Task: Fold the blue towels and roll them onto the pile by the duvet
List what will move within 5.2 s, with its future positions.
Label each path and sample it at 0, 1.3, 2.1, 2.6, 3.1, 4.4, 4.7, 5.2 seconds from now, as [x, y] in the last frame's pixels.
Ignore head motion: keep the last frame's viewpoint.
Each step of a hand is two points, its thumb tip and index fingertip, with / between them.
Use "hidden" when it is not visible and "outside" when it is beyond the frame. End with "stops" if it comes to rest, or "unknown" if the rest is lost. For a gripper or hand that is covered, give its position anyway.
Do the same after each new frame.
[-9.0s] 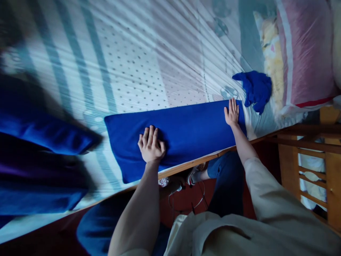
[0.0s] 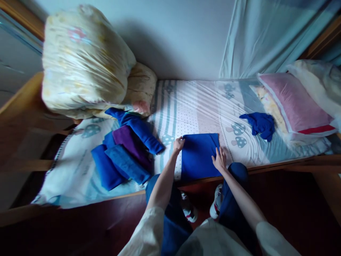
left hand: [184, 139]/[182, 137] [193, 140]/[187, 133] [185, 179]/[181, 174] unknown
right hand: [213, 156]/[216, 148] [209, 137]/[212, 131] [219, 171]/[223, 166] [221, 170]/[223, 169] [222, 171]/[225, 171] [222, 164]/[223, 164] [221, 164]/[224, 168] [220, 162]/[221, 166]

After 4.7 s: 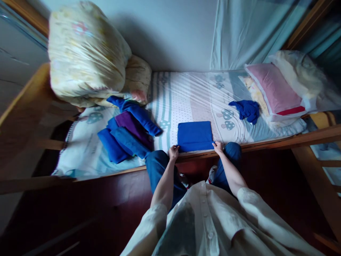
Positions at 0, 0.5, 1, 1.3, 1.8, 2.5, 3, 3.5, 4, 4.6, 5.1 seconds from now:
blue towel with white label: [195, 136] [195, 136] [195, 137] [195, 137] [195, 136] [194, 138] [195, 139] [195, 139] [195, 139] [194, 139] [195, 144]
left hand: [180, 145]/[179, 147] [178, 147]/[178, 148] [178, 147]/[178, 148] [178, 147]/[178, 145] [182, 153]/[186, 145] [179, 155]/[182, 150] [178, 147]/[178, 146] [178, 149]/[178, 149] [179, 149]/[178, 145] [179, 153]/[184, 146] [178, 159]/[183, 152]
right hand: [212, 143]/[215, 146] [211, 142]/[212, 145] [211, 142]/[212, 145] [212, 143]/[212, 142] [210, 148]/[205, 143] [213, 147]/[208, 145] [211, 140]/[211, 140] [211, 142]/[212, 142] [212, 142]/[210, 139] [213, 145]/[207, 142] [213, 150]/[209, 148]

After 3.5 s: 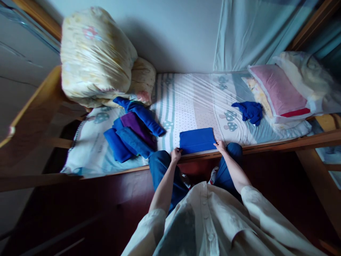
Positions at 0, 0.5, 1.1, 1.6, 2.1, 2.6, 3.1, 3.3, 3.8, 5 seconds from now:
left hand: [181, 150]/[181, 150] [181, 150]/[181, 146] [182, 154]/[186, 147] [181, 159]/[186, 153] [180, 155]/[183, 149] [180, 150]/[180, 150] [181, 150]/[181, 147] [186, 153]/[186, 147] [182, 154]/[186, 147] unknown
right hand: [214, 144]/[214, 143] [215, 143]/[213, 140] [215, 146]/[210, 143] [216, 151]/[211, 149] [214, 147]/[212, 144] [214, 144]/[214, 145] [214, 145]/[213, 142] [209, 150]/[208, 144] [214, 147]/[209, 144] [213, 145]/[214, 143]

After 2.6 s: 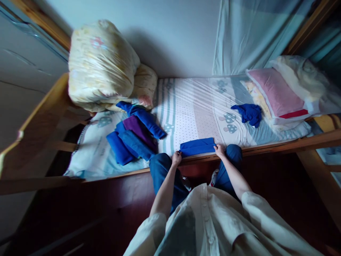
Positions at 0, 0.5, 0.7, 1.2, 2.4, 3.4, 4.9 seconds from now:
blue towel with white label: [198, 146] [197, 147] [197, 147] [197, 147] [197, 148] [198, 148] [164, 127]
right hand: [214, 146]/[215, 147] [214, 147]/[213, 144] [209, 152]/[208, 146] [214, 149]/[209, 146] [213, 147]/[214, 146] [212, 146]/[214, 146] [154, 129]/[158, 122]

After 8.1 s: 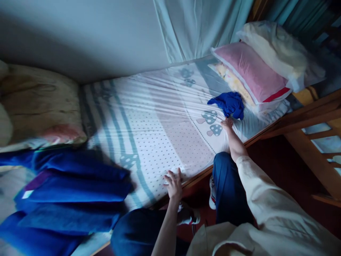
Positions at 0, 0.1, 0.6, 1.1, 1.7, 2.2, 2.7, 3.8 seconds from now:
blue towel: [229, 105] [228, 105] [199, 160] [199, 166] [195, 225] outside hidden hidden
blue towel: hidden hidden [210, 131] [211, 141] [231, 139] [248, 137] stops
right hand: [222, 121]/[225, 117] [221, 120]/[224, 116] [193, 186]/[190, 180] [192, 177]/[188, 167] unknown

